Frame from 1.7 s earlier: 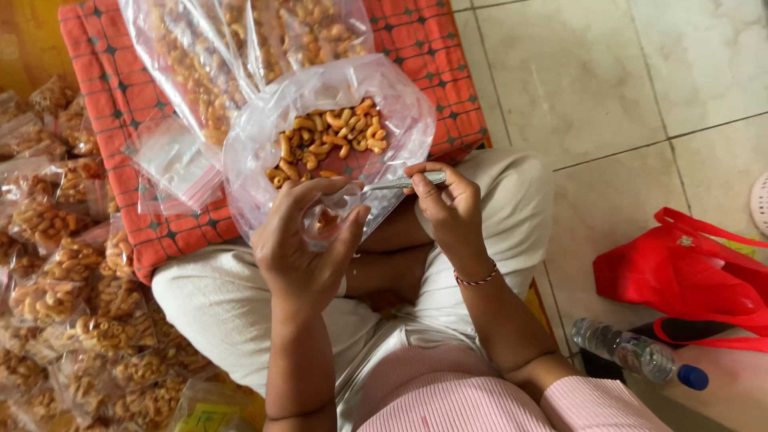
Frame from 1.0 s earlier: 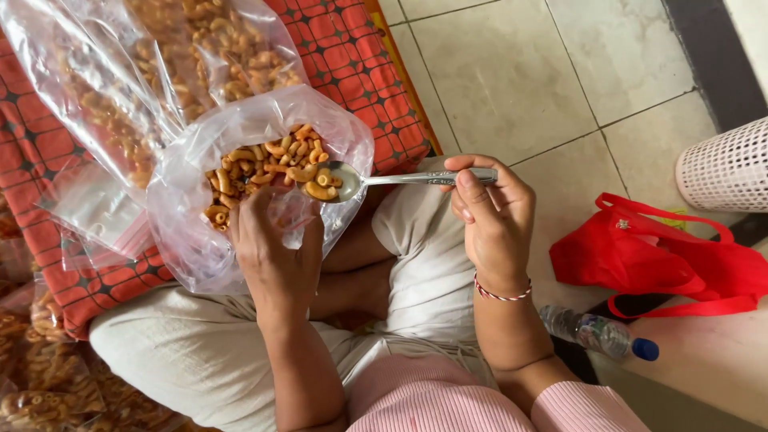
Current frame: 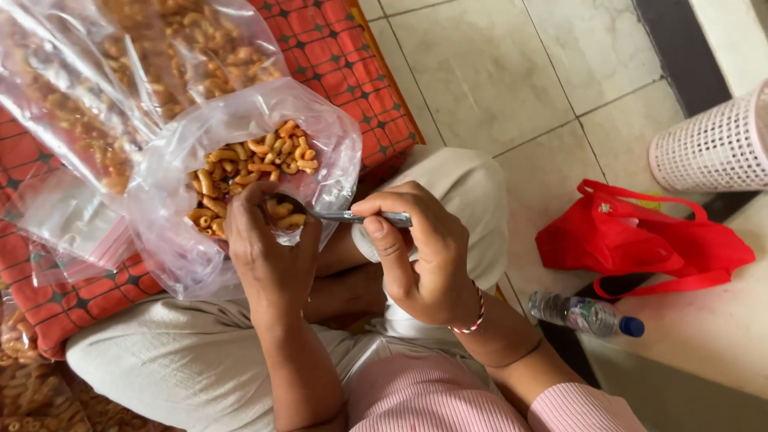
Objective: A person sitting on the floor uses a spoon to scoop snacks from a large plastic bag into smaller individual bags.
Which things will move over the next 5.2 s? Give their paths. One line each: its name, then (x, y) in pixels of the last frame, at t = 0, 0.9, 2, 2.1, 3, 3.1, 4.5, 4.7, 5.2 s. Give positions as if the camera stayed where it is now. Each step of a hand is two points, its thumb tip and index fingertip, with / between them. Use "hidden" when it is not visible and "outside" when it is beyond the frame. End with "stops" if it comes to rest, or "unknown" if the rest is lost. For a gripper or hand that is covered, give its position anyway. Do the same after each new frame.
metal spoon: (336, 216) (332, 239) (253, 89) (263, 92) (335, 117) (343, 115) (324, 89) (323, 108) (331, 110)
small clear zip bag: (286, 223) (279, 224) (227, 224) (242, 223) (251, 186) (248, 177) (217, 177) (207, 172) (207, 172)
left hand: (308, 218)/(276, 186) (308, 208)/(261, 171) (266, 216)/(228, 198) (287, 218)/(241, 196) (285, 177)/(250, 148) (290, 166)/(244, 132) (243, 154)/(234, 145) (244, 158)/(217, 146) (250, 160)/(204, 133)
right hand: (373, 213)/(356, 207) (379, 259)/(361, 260) (282, 121)/(248, 87) (245, 131)/(214, 99) (371, 128)/(363, 116) (391, 125)/(382, 115) (357, 107)/(345, 102) (354, 111)/(343, 108) (375, 107)/(361, 107)

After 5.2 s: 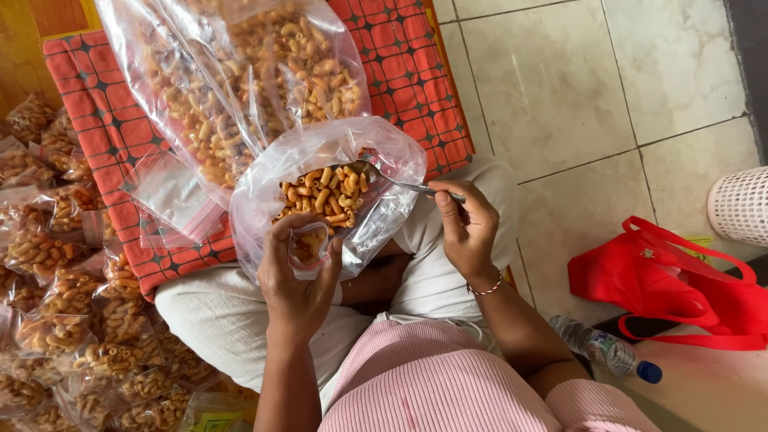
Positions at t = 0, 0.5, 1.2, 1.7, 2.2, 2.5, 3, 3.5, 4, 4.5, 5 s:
metal spoon: (404, 185) (412, 186) (432, 201) (388, 239) (393, 249) (413, 219) (396, 191) (417, 183) (413, 186) (438, 203) (383, 258)
small clear zip bag: (308, 246) (312, 242) (354, 215) (357, 217) (353, 216) (337, 219) (307, 250) (325, 241) (327, 238) (342, 229) (344, 234)
left hand: (339, 237)/(310, 215) (343, 236)/(317, 223) (377, 213)/(344, 194) (383, 212)/(352, 191) (385, 207)/(351, 193) (352, 207)/(325, 197) (351, 238)/(309, 226) (359, 234)/(318, 221) (361, 238)/(320, 216) (367, 225)/(333, 210) (364, 233)/(337, 213)
right hand: (442, 189)/(430, 186) (452, 187)/(443, 178) (491, 210)/(478, 203) (425, 277)/(411, 271) (440, 289)/(425, 280) (495, 276)/(480, 263) (425, 197)/(413, 192) (462, 184)/(452, 177) (451, 179)/(440, 177) (502, 191)/(487, 187) (423, 289)/(402, 287)

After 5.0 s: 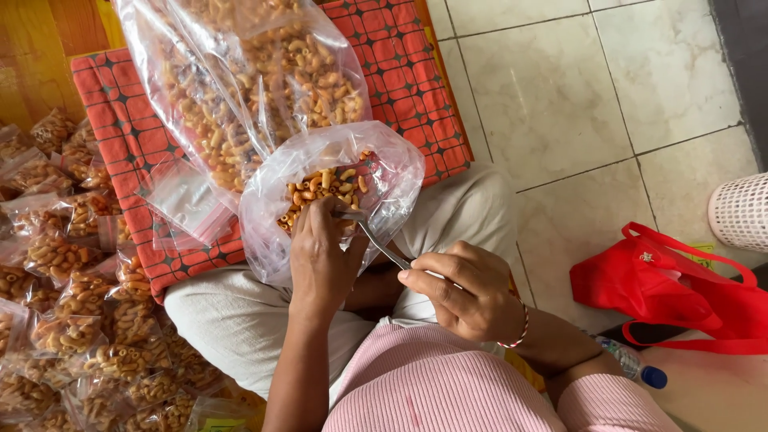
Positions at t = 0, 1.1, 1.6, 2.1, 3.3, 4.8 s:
metal spoon: (382, 247) (392, 200) (381, 187) (422, 188) (392, 184) (390, 191)
small clear zip bag: (346, 230) (312, 235) (298, 244) (321, 228) (312, 226) (312, 226)
left hand: (365, 230)/(339, 209) (343, 217)/(297, 202) (329, 224)/(285, 220) (339, 220)/(307, 202) (334, 211)/(304, 210) (330, 218)/(303, 205)
right hand: (419, 277)/(399, 276) (416, 207)/(412, 199) (411, 192)/(408, 188) (476, 191)/(472, 183) (430, 186)/(425, 183) (426, 191)/(420, 186)

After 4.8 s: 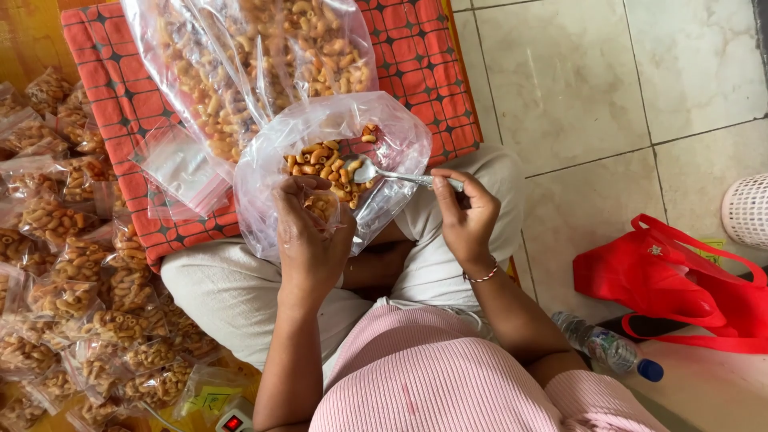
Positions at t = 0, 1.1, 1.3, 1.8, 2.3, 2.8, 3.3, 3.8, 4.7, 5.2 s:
metal spoon: (402, 176) (420, 203) (403, 208) (403, 181) (407, 171) (427, 193) (423, 209) (365, 186) stops
small clear zip bag: (320, 209) (344, 197) (346, 193) (337, 199) (333, 202) (346, 196) (347, 193) (377, 218) (382, 234) (391, 242)
left hand: (340, 201)/(312, 186) (363, 191)/(329, 169) (368, 186)/(328, 166) (354, 194)/(322, 173) (353, 196)/(324, 179) (366, 187)/(328, 166) (366, 186)/(333, 162) (390, 236)/(370, 171) (382, 235)/(374, 202) (376, 235)/(381, 225)
right hand: (439, 179)/(433, 173) (472, 220)/(467, 216) (455, 244)/(446, 241) (431, 192)/(424, 189) (441, 173)/(435, 169) (481, 201)/(474, 200) (481, 238)/(477, 235) (379, 237)/(388, 198) (414, 211)/(409, 210) (404, 233)/(402, 214)

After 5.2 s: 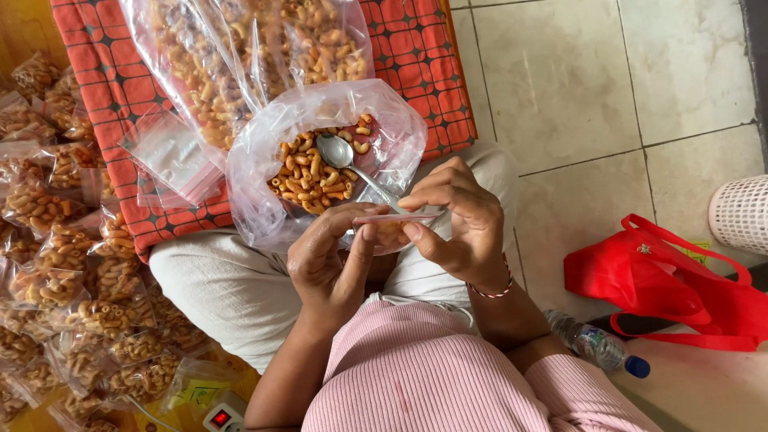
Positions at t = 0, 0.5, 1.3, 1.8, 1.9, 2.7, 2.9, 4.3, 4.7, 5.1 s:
small clear zip bag: (391, 230) (399, 235) (398, 238) (125, 310) (47, 323) (42, 318) stops
small clear zip bag: hidden hidden hidden hidden hidden (150, 171) (254, 224) (364, 244) (359, 230) (358, 219)
left hand: (374, 225)/(378, 216) (384, 229)/(389, 223) (385, 226)/(387, 228) (75, 288)/(96, 294) outside (150, 178)/(149, 176) (264, 235)/(261, 243) (369, 261)/(369, 265) (366, 246)/(368, 250) (368, 242)/(368, 247)
right hand: (403, 224)/(401, 205) (401, 228)/(400, 216) (390, 227)/(392, 226) (379, 237)/(374, 188) (375, 234)/(367, 197) (360, 240)/(353, 225) (348, 247)/(343, 230) (366, 258)/(376, 254) (371, 243)/(374, 241) (374, 249)/(374, 246)

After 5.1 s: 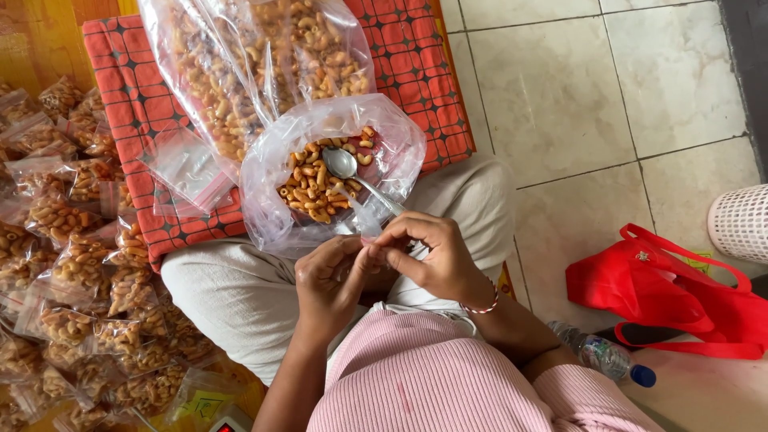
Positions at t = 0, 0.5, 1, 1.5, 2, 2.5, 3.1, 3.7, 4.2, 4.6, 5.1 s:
metal spoon: (368, 187) (368, 187) (368, 187) (368, 187) (368, 187) (370, 180) (391, 170) (432, 165) (430, 181) (390, 208) (391, 162)
small clear zip bag: (365, 223) (350, 225) (377, 239) (379, 258) (366, 261) (275, 294) (317, 287) (332, 227) (372, 211) (363, 205) (279, 244)
left hand: (374, 245)/(374, 250) (376, 240)/(376, 257) (377, 255)/(372, 266) (387, 264)/(379, 218) (379, 261)/(373, 235) (263, 287)/(267, 238) (335, 322)/(323, 247) (365, 219)/(329, 190) (398, 225)/(368, 166) (388, 198)/(371, 169) (312, 237)/(277, 211)
right hand: (379, 252)/(379, 248) (383, 238)/(380, 240) (380, 223)/(372, 220) (379, 251)/(383, 254) (368, 259)/(367, 256) (387, 204)/(393, 187) (419, 188)/(416, 177) (485, 165)/(479, 156) (475, 164)/(464, 163) (419, 225)/(407, 223) (423, 180)/(416, 178)

